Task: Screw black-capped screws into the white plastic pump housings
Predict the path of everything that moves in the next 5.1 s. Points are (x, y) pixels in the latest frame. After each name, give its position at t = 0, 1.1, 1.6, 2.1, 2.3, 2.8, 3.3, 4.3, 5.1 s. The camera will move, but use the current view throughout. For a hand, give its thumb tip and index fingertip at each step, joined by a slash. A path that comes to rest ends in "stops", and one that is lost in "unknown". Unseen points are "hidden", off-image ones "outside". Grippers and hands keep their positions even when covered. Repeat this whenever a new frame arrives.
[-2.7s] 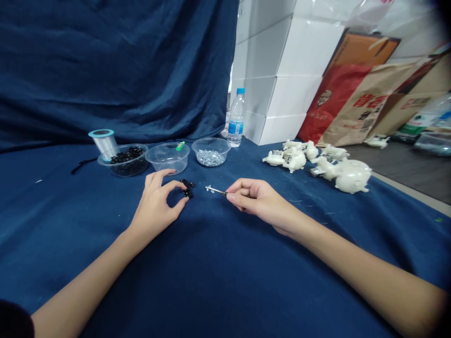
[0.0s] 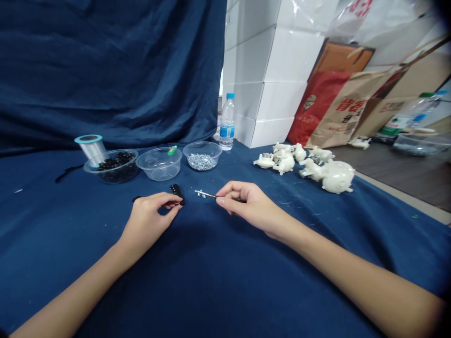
small black-handled screwdriver: (220, 198) (222, 192) (222, 193) (223, 192) (224, 191) (223, 190) (222, 191) (226, 187) (211, 187)
small black plastic cap: (135, 199) (135, 199) (135, 199) (135, 199) (135, 199) (135, 199) (118, 194) (167, 204) (151, 191)
right hand: (215, 200)/(217, 201) (219, 192)/(221, 196) (218, 193)/(221, 196) (218, 192)/(221, 194) (219, 191)/(222, 193) (219, 191)/(222, 193) (217, 192)/(221, 195) (218, 194)/(217, 188) (201, 198)/(206, 194)

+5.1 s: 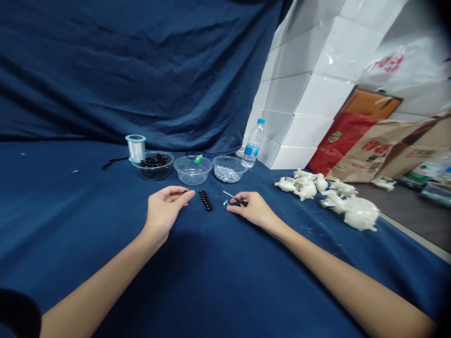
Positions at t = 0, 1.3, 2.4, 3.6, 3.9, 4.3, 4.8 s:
small black-handled screwdriver: (236, 199) (247, 202) (243, 207) (241, 212) (244, 207) stops
small black plastic cap: (187, 192) (215, 213) (224, 219) (224, 227) (227, 221) (226, 224) (227, 226)
small silver screw: (227, 206) (217, 212) (229, 220) (227, 228) (229, 221) (229, 225) (230, 226)
left hand: (196, 190)/(189, 188) (221, 214)/(222, 205) (228, 222)/(227, 213) (229, 228)/(234, 225) (230, 224)/(236, 219) (231, 227)/(229, 221) (231, 228)/(232, 223)
right hand: (227, 208)/(229, 205) (229, 212)/(227, 207) (228, 222)/(228, 218) (226, 232)/(229, 225) (229, 226)/(231, 218) (228, 228)/(232, 221) (229, 230)/(232, 221)

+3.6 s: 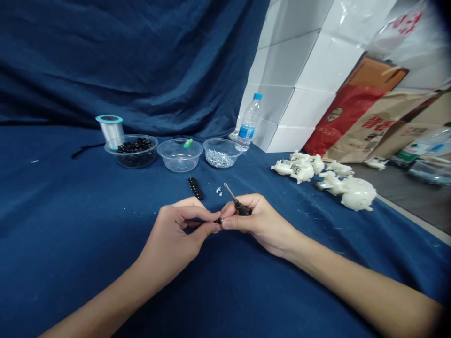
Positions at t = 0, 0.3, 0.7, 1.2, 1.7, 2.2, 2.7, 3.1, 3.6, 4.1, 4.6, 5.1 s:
small black-handled screwdriver: (237, 203) (240, 197) (238, 196) (237, 196) (231, 204) (226, 204) (226, 202) (227, 202) (227, 202) (231, 202) (228, 206) (229, 206)
small black plastic cap: (217, 222) (220, 215) (219, 218) (221, 219) (219, 218) (192, 199) stops
small silver screw: (221, 222) (223, 214) (223, 218) (224, 220) (222, 217) (196, 199) (197, 196) (198, 197) (197, 197) (201, 201) stops
left hand: (223, 222)/(229, 218) (224, 218)/(231, 211) (226, 221)/(223, 214) (226, 222)/(227, 216) (226, 218)/(226, 215) (200, 194)/(195, 189) (198, 193)/(195, 189) (201, 196)/(196, 190) (200, 196)/(197, 189) (202, 199)/(199, 192) stops
right hand: (220, 227)/(223, 218) (223, 220)/(225, 210) (222, 222)/(227, 213) (223, 224)/(227, 213) (218, 228)/(226, 217) (229, 209)/(217, 198) (229, 206)/(218, 198) (230, 207)/(218, 199) (227, 205)/(216, 205) (225, 207)/(228, 205) (223, 212)/(224, 203) (224, 205)/(221, 215)

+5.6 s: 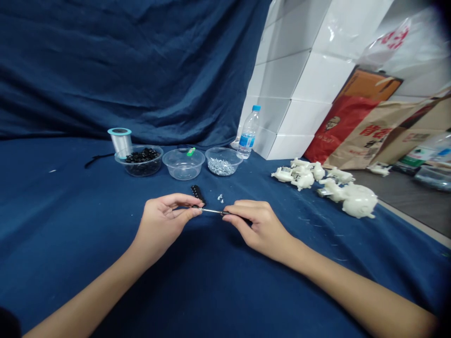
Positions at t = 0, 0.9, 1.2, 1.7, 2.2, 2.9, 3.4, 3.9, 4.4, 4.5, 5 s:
left hand: (204, 209)/(201, 202) (205, 209)/(201, 202) (206, 212)/(204, 206) (206, 209)/(202, 201) (205, 213)/(206, 209) (203, 207)/(204, 200) (206, 209)/(203, 201) (206, 211)/(205, 201) (204, 215)/(208, 206) (204, 215)/(209, 207) (204, 207)/(202, 197)
right hand: (225, 215)/(221, 221) (230, 216)/(222, 213) (225, 212)/(224, 228) (232, 215)/(223, 210) (228, 212)/(225, 224) (224, 222)/(223, 209) (237, 212)/(227, 208) (227, 215)/(222, 215) (225, 219)/(226, 231) (225, 220)/(226, 231) (232, 212)/(228, 209)

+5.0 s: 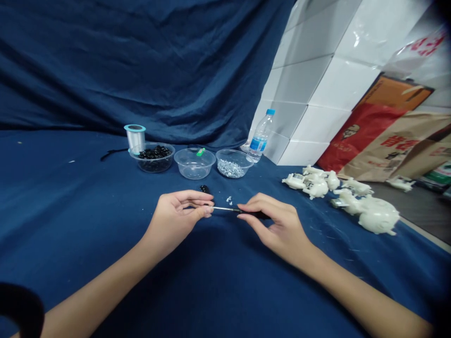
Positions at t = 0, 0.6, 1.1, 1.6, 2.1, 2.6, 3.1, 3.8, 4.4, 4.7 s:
right hand: (243, 215)/(239, 211) (239, 215)/(239, 223) (238, 221)/(237, 213) (239, 216)/(239, 226) (242, 214)/(236, 210) (237, 215)/(236, 219) (247, 213)/(237, 206) (239, 217)/(242, 221) (248, 213)/(236, 207) (244, 212)/(237, 218)

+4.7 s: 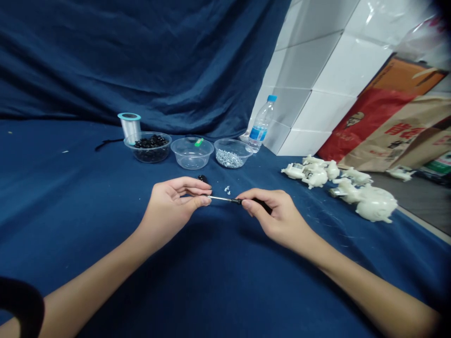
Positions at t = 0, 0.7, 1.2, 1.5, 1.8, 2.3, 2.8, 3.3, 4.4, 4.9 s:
right hand: (242, 200)/(235, 206) (244, 200)/(236, 196) (238, 199)/(237, 210) (236, 200)/(231, 213) (238, 210)/(237, 195) (243, 197)/(233, 194) (238, 195)/(231, 211) (242, 199)/(235, 194) (233, 212)/(228, 203) (242, 200)/(231, 194)

